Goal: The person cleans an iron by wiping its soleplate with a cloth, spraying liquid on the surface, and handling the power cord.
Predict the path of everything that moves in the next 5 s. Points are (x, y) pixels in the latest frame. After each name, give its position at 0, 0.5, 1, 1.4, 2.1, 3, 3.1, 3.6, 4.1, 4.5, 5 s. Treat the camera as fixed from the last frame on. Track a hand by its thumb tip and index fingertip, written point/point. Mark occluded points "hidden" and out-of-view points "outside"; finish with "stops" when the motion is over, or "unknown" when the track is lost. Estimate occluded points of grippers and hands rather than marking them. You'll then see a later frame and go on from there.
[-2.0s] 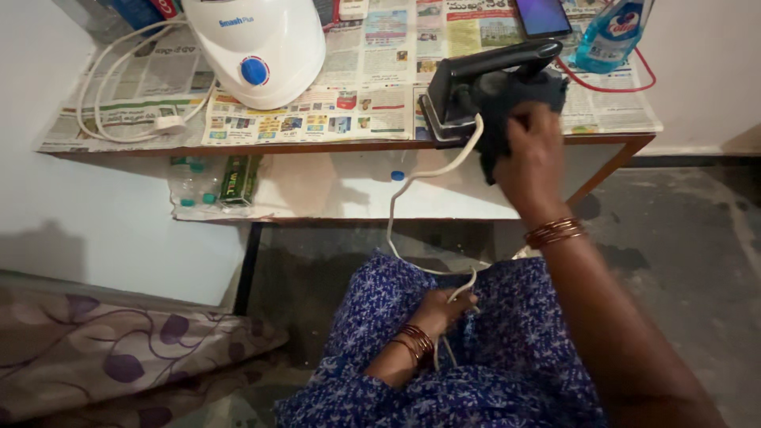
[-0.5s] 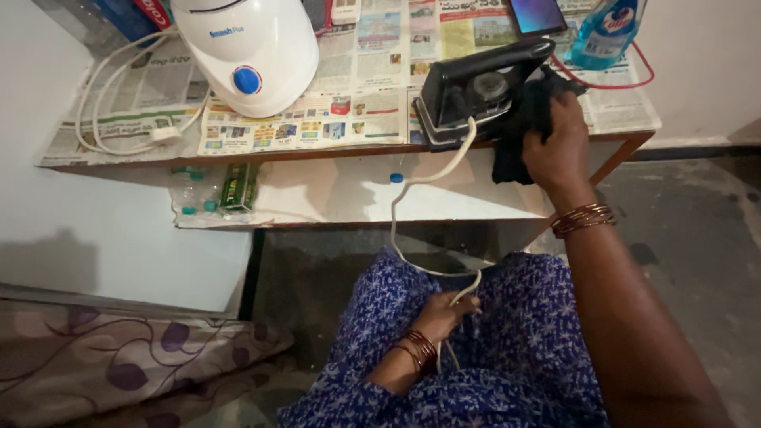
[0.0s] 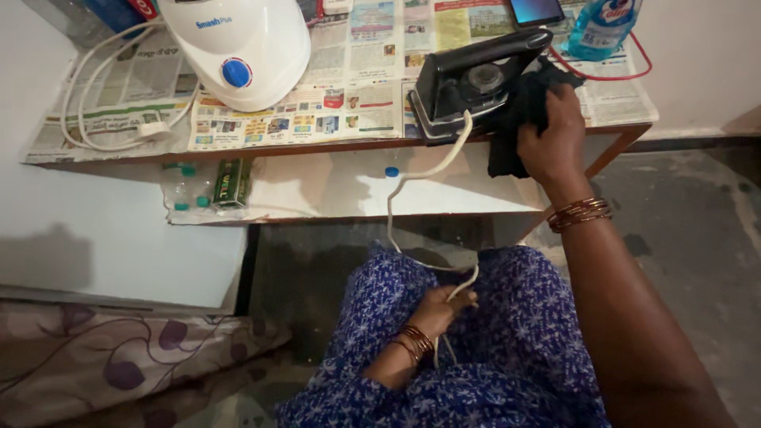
dark cleaning cloth: (523, 115) (526, 115) (523, 114) (525, 114) (498, 112) (495, 115) (495, 114) (491, 124) (492, 106) (524, 110) (529, 105)
right hand: (529, 123)/(535, 98) (534, 123)/(534, 95) (532, 122)/(531, 93) (533, 121)/(539, 94) (506, 112)/(511, 91) (506, 129)/(487, 88) (496, 119)/(495, 85) (479, 131)/(489, 101) (480, 136)/(490, 113) (519, 136)/(516, 100) (524, 106)/(544, 90)

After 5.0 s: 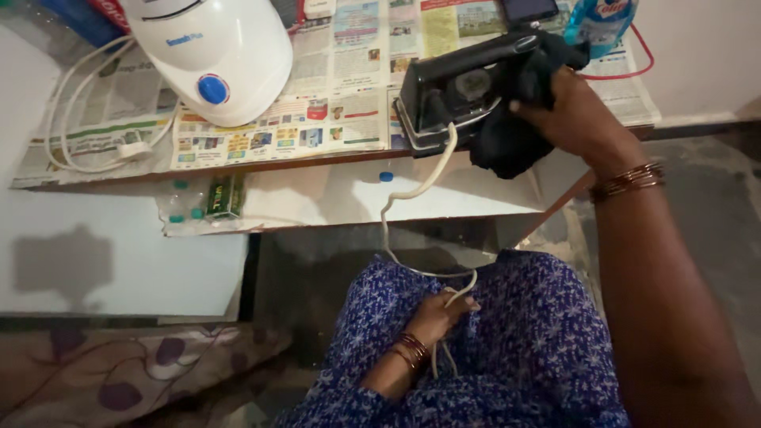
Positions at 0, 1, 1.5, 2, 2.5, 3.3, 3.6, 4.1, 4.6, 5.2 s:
dark cleaning cloth: (523, 107) (508, 116) (534, 131) (513, 117) (446, 163) (568, 10) (426, 66) (464, 77) (498, 62) (509, 53)
right hand: (518, 109)/(539, 91) (517, 138)/(514, 133) (548, 122)/(573, 92) (496, 160)/(510, 116) (437, 206)/(440, 194) outside (416, 94)/(441, 59) (397, 31)/(449, 28) outside (522, 74)/(534, 25)

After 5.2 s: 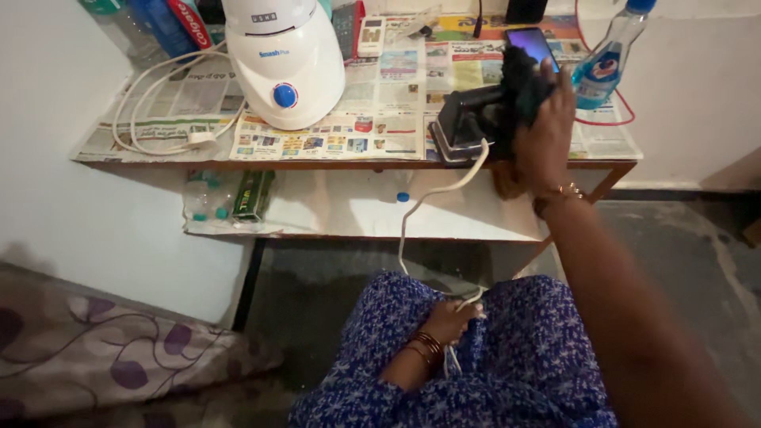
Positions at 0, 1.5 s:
dark cleaning cloth: (518, 97) (477, 172)
right hand: (527, 115)/(539, 79) (483, 113)/(482, 130)

